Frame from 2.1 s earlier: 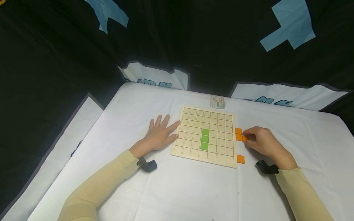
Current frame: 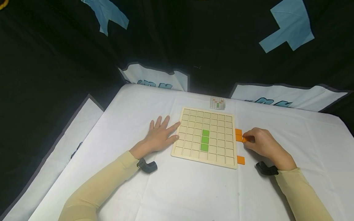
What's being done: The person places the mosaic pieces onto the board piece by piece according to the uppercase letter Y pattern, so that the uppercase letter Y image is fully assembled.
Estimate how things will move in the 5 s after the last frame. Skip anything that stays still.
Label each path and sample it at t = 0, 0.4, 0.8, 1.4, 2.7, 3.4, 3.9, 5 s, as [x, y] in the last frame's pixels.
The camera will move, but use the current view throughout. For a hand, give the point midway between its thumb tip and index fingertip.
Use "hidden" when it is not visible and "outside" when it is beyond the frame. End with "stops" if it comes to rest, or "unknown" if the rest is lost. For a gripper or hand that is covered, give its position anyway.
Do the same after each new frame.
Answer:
orange square mosaic tile: [245, 139] [246, 139] [241, 136] [223, 129] [202, 124] [199, 124] stops
right hand: [239, 140] [239, 138] [235, 135] [217, 130] [199, 126] [194, 126] stops

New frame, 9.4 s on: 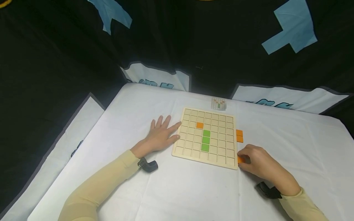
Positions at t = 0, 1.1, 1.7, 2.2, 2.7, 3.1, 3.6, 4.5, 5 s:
orange square mosaic tile: [241, 160] [241, 159] [241, 158] [241, 155] [239, 149] [234, 143] [224, 137] [211, 126] [200, 122]
right hand: [233, 160] [234, 158] [233, 157] [234, 154] [233, 148] [228, 143] [219, 137] [206, 128] [198, 124]

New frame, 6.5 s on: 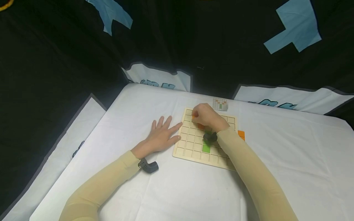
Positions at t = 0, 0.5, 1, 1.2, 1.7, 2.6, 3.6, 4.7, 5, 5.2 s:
right hand: [189, 119] [189, 120] [190, 121] [190, 122] [189, 121] [191, 122] [191, 122] [205, 119] [216, 121] [222, 121]

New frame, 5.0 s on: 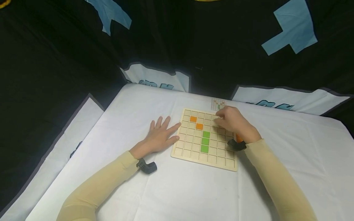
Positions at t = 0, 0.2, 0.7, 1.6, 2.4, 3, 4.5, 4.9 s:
right hand: [214, 121] [220, 121] [231, 130] [236, 135] [232, 139] stops

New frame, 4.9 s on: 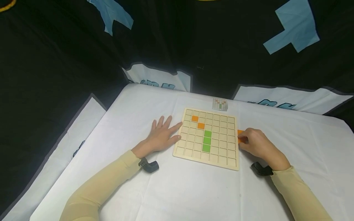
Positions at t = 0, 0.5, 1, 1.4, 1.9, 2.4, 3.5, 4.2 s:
orange square mosaic tile: [241, 140] [241, 139] [240, 137] [235, 133] [226, 128] [221, 127] [216, 128] [215, 128]
right hand: [234, 140] [236, 139] [234, 136] [229, 133] [221, 128] [216, 128] [211, 128] [209, 128]

